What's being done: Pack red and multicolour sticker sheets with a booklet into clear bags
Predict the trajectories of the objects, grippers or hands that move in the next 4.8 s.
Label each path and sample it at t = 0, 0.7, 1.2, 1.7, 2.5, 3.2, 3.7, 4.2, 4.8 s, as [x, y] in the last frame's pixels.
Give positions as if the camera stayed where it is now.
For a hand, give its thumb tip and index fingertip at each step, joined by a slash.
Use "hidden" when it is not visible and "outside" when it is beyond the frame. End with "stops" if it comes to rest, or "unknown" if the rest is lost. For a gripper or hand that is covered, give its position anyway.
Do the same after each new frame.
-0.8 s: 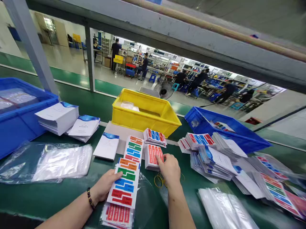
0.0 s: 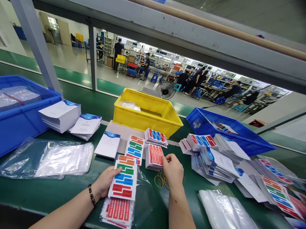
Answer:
multicolour sticker sheets with booklet: [124, 177] [124, 177] [123, 175] [148, 156] [116, 205] [118, 197] [117, 203] hidden hidden
red sticker sheet: [156, 155] [157, 152] [123, 177] [143, 158] [113, 208] [117, 200] [116, 206] [123, 207] [124, 201]
clear plastic bag: [125, 205] [125, 205] [125, 205] [120, 196] [120, 195] [118, 197] [118, 202] [125, 203] [124, 199]
left hand: [127, 168]/[127, 171] [125, 164]/[129, 169] [125, 169]/[129, 170] [125, 183]/[125, 188] [124, 172]/[123, 175] [124, 170]/[121, 174] [126, 174]/[122, 177] [126, 187]/[133, 173] [136, 216]/[137, 181]
right hand: [163, 156]/[165, 161] [162, 156]/[163, 155] [133, 170]/[133, 164] [155, 156]/[156, 155] [129, 176]/[128, 179] [129, 171]/[131, 176] [126, 174]/[126, 180] [138, 165]/[137, 159] [140, 169]/[137, 168]

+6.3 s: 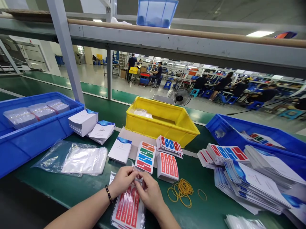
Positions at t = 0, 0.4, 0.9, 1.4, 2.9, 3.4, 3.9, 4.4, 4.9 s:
clear plastic bag: [129, 196] [130, 198] [130, 197] [126, 197] [147, 202] stops
white and blue booklet: [120, 149] [120, 149] [120, 149] [120, 149] [138, 194] [137, 193] [135, 187] [133, 188] hidden
multicolour sticker sheet: [145, 156] [145, 156] [145, 156] [145, 156] [145, 156] [145, 156] [152, 150] [135, 182] [135, 181]
red and blue sticker sheet: [170, 144] [170, 144] [170, 144] [170, 144] [169, 144] [169, 144] [144, 158] hidden hidden
left hand: [139, 172]/[137, 180] [139, 179]/[131, 184] [133, 171]/[135, 173] [118, 188]/[116, 195] [139, 189]/[144, 191] [137, 186]/[142, 189] [135, 171]/[141, 179] [137, 171]/[138, 177] [138, 171]/[137, 176]
right hand: [138, 181]/[134, 174] [142, 176]/[142, 185] [140, 181]/[135, 181] [129, 170]/[123, 168] [153, 152]/[154, 149] [154, 151]/[154, 150] [163, 145]/[163, 151] [175, 163]/[176, 164] [167, 162]/[175, 159]

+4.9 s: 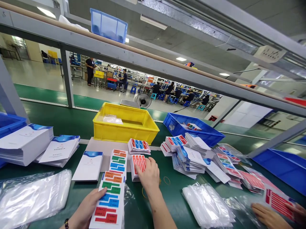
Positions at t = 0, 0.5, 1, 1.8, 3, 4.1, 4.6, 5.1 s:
multicolour sticker sheet: [109, 199] [109, 198] [108, 198] [106, 200] [108, 200] [131, 174] [128, 179] [122, 188]
red sticker sheet: [139, 163] [141, 164] [140, 163] [108, 188] [107, 196] [131, 176] [128, 181] [122, 189]
right hand: [139, 164]/[145, 159] [142, 165]/[148, 164] [147, 163]/[148, 166] [119, 190]/[114, 192] [122, 182]/[121, 177] [133, 171]/[134, 169] [126, 174]/[129, 167] [127, 178]/[127, 168]

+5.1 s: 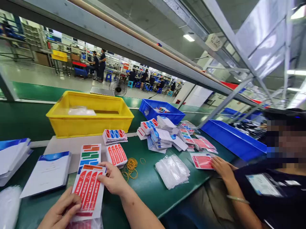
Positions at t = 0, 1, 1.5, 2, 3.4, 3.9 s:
clear plastic bag: [88, 223] [83, 225] [84, 226] [83, 222] [89, 218] [84, 215]
multicolour sticker sheet: [89, 189] outside outside [73, 226] hidden hidden
red sticker sheet: [87, 191] outside outside outside outside outside
left hand: [81, 204]/[78, 212] [73, 195]/[73, 198] [74, 194]/[71, 201] [69, 191]/[65, 201] outside/[100, 198] [80, 224]/[85, 198]
right hand: [97, 175]/[98, 164] [82, 205]/[78, 207] [82, 194]/[86, 195] [85, 189]/[88, 195] [92, 183]/[87, 182] outside

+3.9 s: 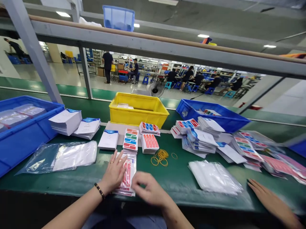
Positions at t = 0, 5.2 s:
left hand: [126, 169]/[129, 157] [114, 191]/[116, 173]
right hand: [132, 188]/[130, 194] [148, 169]/[144, 168]

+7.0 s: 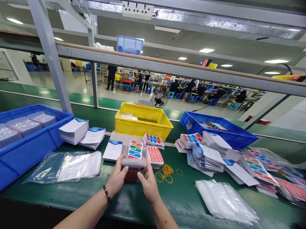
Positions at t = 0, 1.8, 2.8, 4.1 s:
clear plastic bag: [133, 169] [135, 131] stops
red sticker sheet: [133, 173] [135, 132] stops
stack of bagged sticker sets: [133, 170] [135, 131] stops
clear plastic bag: hidden hidden [103, 166] [128, 178]
left hand: [128, 165]/[126, 155] [129, 120]/[129, 119] [106, 172]/[105, 177] [131, 170]/[124, 177]
right hand: [139, 171]/[146, 157] [144, 125]/[144, 123] [126, 173]/[122, 178] [133, 170]/[131, 169]

